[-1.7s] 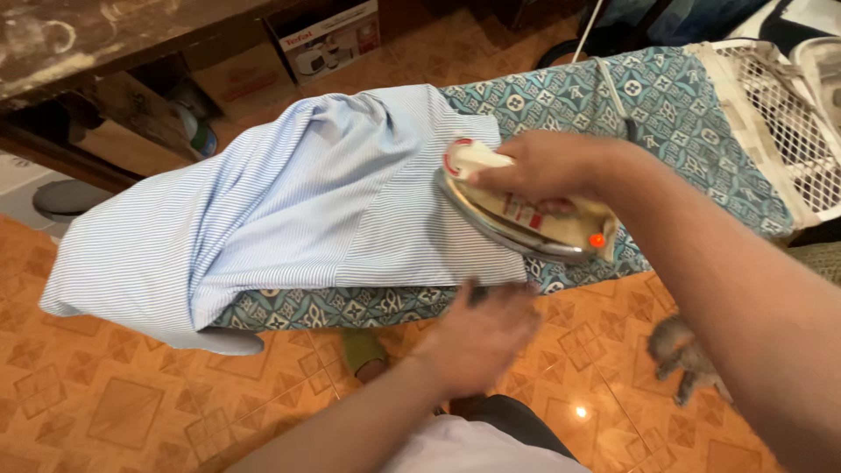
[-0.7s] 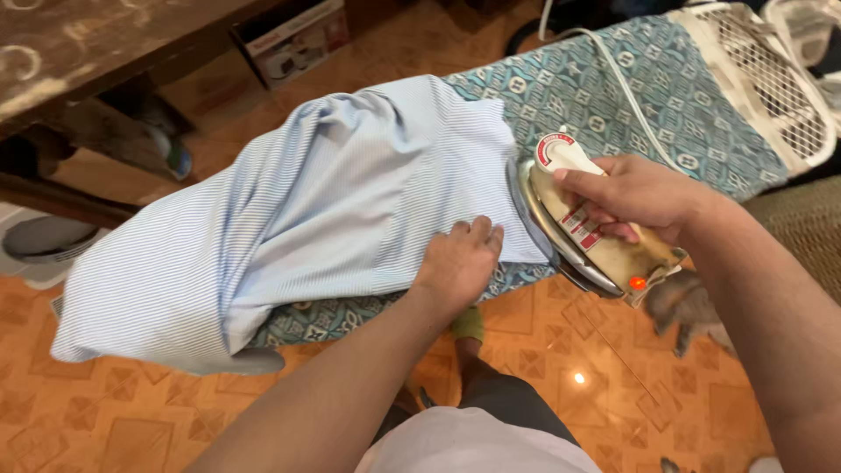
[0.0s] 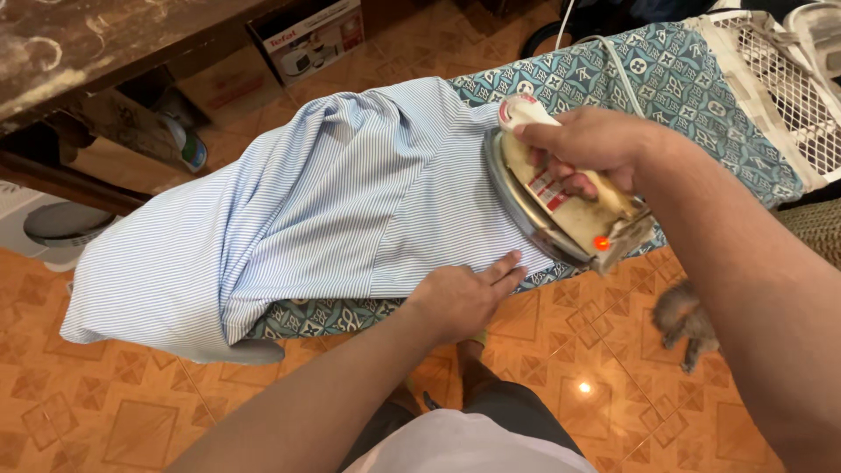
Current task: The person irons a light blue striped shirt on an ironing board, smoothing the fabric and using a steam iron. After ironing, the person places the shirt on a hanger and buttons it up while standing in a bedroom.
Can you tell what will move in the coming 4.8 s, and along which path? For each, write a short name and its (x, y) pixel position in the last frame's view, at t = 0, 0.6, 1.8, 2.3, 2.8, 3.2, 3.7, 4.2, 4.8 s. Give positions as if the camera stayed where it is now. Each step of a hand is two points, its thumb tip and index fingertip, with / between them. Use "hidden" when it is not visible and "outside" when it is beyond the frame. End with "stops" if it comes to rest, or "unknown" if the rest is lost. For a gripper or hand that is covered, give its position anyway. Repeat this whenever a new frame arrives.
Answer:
cream and chrome clothes iron: (559, 191) (513, 209) (496, 206) (505, 193) (516, 199) (541, 214) (550, 204) (553, 254) (642, 290)
light blue striped shirt: (309, 217) (309, 217) (384, 236) (385, 228) (328, 199) (308, 218) (291, 230) (312, 214) (384, 177)
left hand: (485, 305)/(519, 269) (427, 224)/(436, 216) (464, 122)/(468, 116) (449, 125)/(466, 118) (444, 142)/(451, 110) (429, 199)/(413, 158) (395, 257)/(390, 228) (445, 265)/(452, 245) (502, 182)/(521, 139)
right hand: (516, 136)/(535, 169) (504, 147)/(505, 178) (508, 160)/(490, 187) (521, 149)/(500, 177) (528, 154)/(509, 178) (550, 161)/(528, 192) (561, 154)/(543, 188) (565, 203)/(543, 238) (666, 246)/(627, 278)

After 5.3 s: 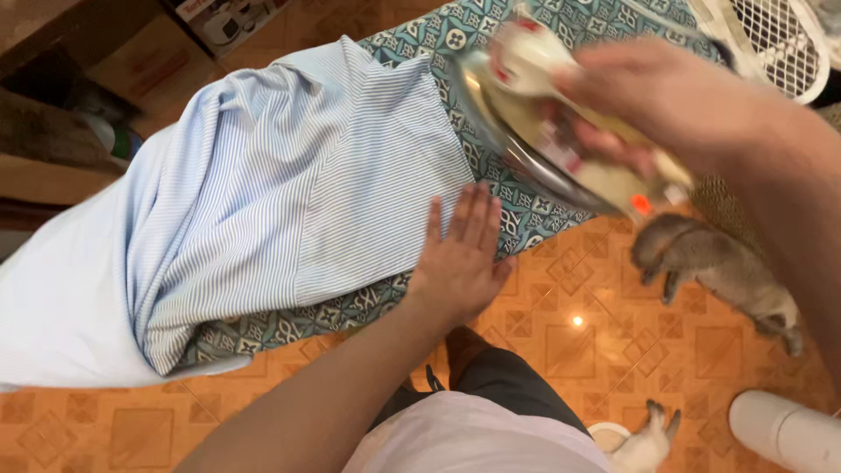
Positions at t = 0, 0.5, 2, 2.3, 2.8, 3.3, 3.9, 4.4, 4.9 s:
cream and chrome clothes iron: (565, 131) (405, 161) (462, 211) (447, 187) (496, 244) (489, 134) (447, 179) (491, 182) (579, 38)
left hand: (510, 258)/(491, 198) (478, 324)/(484, 313) (366, 267)/(322, 224) (365, 266)/(320, 222) (368, 267)/(323, 223) (371, 276)/(341, 222) (369, 272)/(370, 235) (369, 259)/(366, 236) (380, 249)/(376, 220)
right hand: (563, 82)/(568, 131) (386, 100)/(396, 135) (460, 150)/(466, 186) (443, 122)/(451, 160) (497, 185)/(496, 221) (491, 72)/(484, 98) (435, 115)/(442, 153) (495, 158)/(500, 161) (597, 75)/(593, 41)

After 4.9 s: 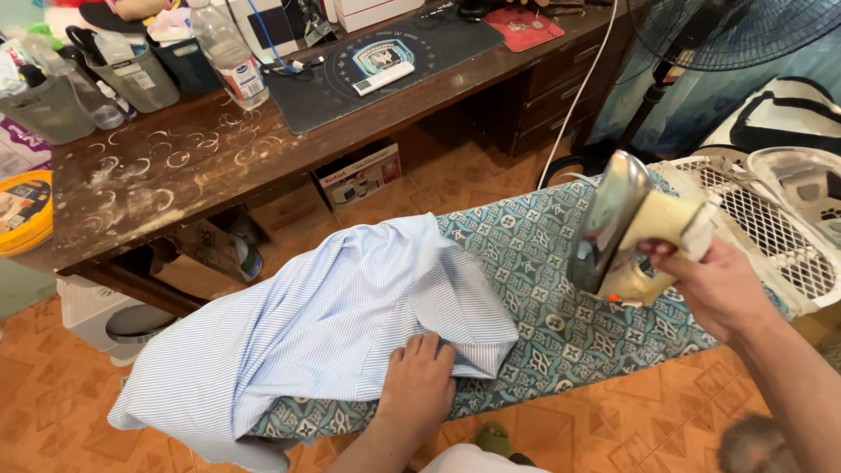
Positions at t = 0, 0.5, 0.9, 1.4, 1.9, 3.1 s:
cream and chrome clothes iron: (637, 234) (670, 269) (677, 267) (617, 291) (617, 291) hidden
light blue striped shirt: (309, 328) (309, 328) (298, 335) (207, 388) (135, 382) outside
left hand: (448, 382)/(448, 354) (436, 376)/(434, 329) (375, 380)/(364, 338) (368, 331)/(365, 318) (175, 330)/(180, 309) outside
right hand: (656, 262)/(651, 236) (676, 306)/(677, 282) (673, 314)/(670, 299) (439, 376)/(437, 305) (278, 215)/(262, 219) outside

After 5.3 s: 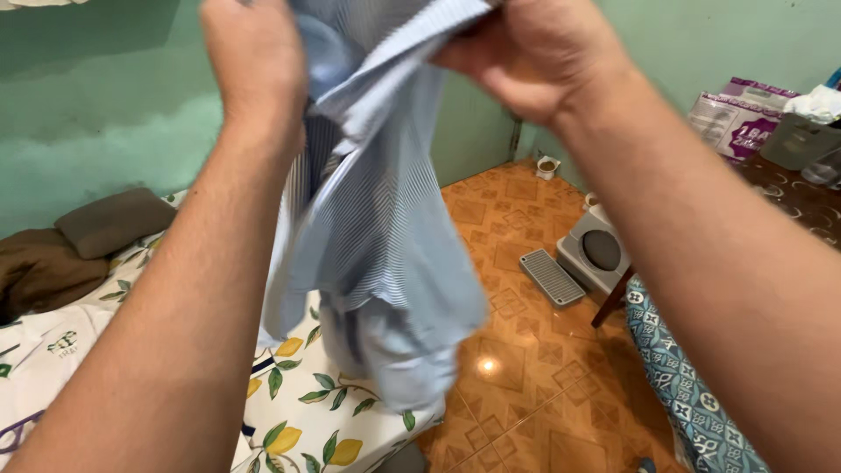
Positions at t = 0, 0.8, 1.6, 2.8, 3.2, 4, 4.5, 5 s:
light blue striped shirt: (374, 217) (484, 214) (293, 322) (123, 410) (37, 411) (34, 408) (72, 410) (142, 361)
purple plastic hanger: (13, 434) (13, 434) (13, 434) (13, 434) (13, 434) (120, 262) outside (199, 259)
left hand: outside/(279, 11) (426, 57)/(442, 58) (141, 276)/(152, 276) outside/(10, 297) outside/(2, 324) outside/(17, 325) outside/(39, 326) (110, 223)/(147, 235)
right hand: outside (586, 80)/(579, 74) (303, 185)/(292, 193) (193, 297)/(194, 304) (198, 306)/(192, 310) (236, 255)/(240, 228) (192, 256)/(203, 251) (355, 232)/(341, 243)

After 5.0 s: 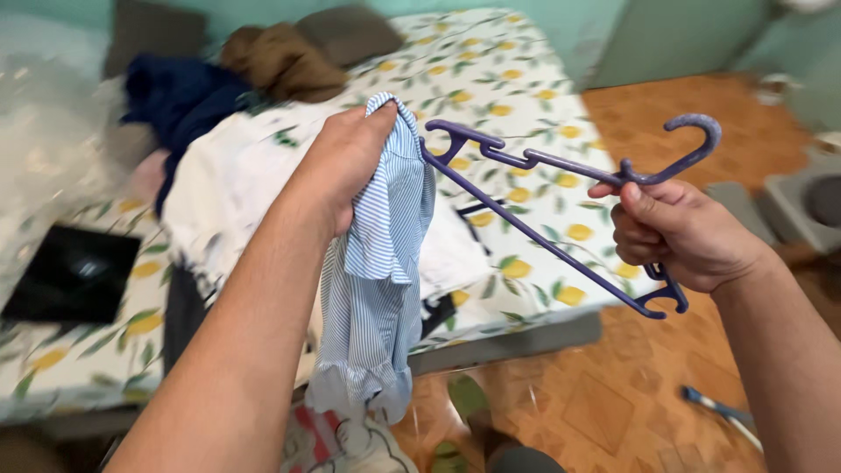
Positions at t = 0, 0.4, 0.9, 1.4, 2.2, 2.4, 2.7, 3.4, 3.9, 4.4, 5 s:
light blue striped shirt: (378, 263) (455, 272) (517, 265) (545, 297) (553, 256) (547, 252) (546, 241) (542, 222) (547, 239) (547, 239) (539, 244)
purple plastic hanger: (598, 204) (660, 256) (708, 254) (642, 224) (774, 161) (774, 144) (766, 124) (831, 70) (612, 107) (662, 98) (650, 49)
left hand: (386, 106)/(410, 129) (536, 124)/(523, 156) (615, 99)/(579, 128) (681, 155)/(650, 173) (609, 97)/(587, 88) (652, 110)/(663, 51) (689, 98)/(699, 72) outside/(727, 33) (587, 63)/(556, 76) (615, 76)/(596, 92) (604, 32)/(619, 52)
right hand: (630, 190)/(599, 198) (695, 250)/(662, 256) (730, 226)/(690, 247) (661, 180)/(647, 193) (774, 107)/(767, 131) (779, 92)/(772, 104) (788, 86)/(763, 94) (625, 231)/(611, 224) (806, 166)/(783, 150) (720, 86)/(717, 58) (670, 148)/(692, 128)

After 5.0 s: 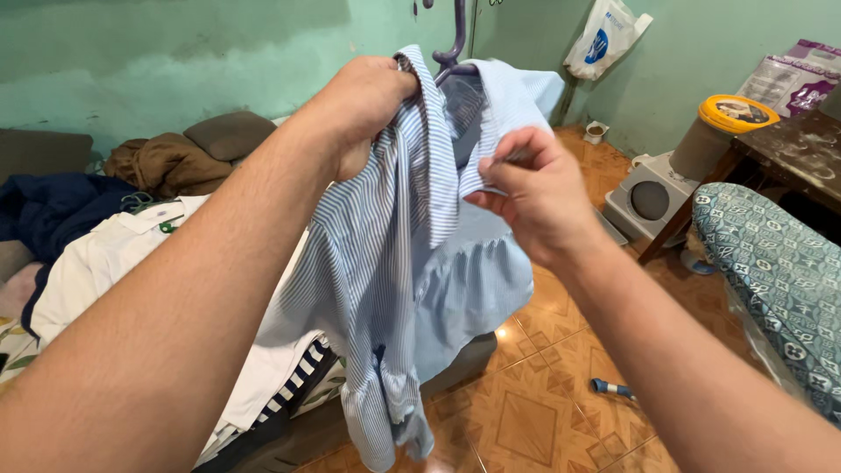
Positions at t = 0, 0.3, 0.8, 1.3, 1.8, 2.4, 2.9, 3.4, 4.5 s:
light blue striped shirt: (414, 256) (424, 261) (419, 249) (427, 230) (416, 239) (376, 263) (339, 285) (313, 299) (300, 290)
purple plastic hanger: (453, 92) (483, 96) (504, 119) (456, 66) (452, 36) (327, 141) (251, 198) (228, 258) (221, 253)
left hand: (416, 83)/(431, 96) (437, 46)/(460, 103) (462, 89)/(471, 118) (433, 39)/(447, 64) (434, 36)/(448, 61) (313, 149)/(312, 151) (230, 208)/(219, 184) (220, 267)/(207, 264) (275, 275)/(274, 279)
right hand: (486, 160)/(497, 143) (491, 139)/(477, 158) (529, 91)/(498, 111) (508, 174)/(495, 159) (476, 157)/(471, 159) (409, 190)/(409, 194) (352, 249)/(345, 246) (301, 277)/(298, 273) (289, 274)/(277, 272)

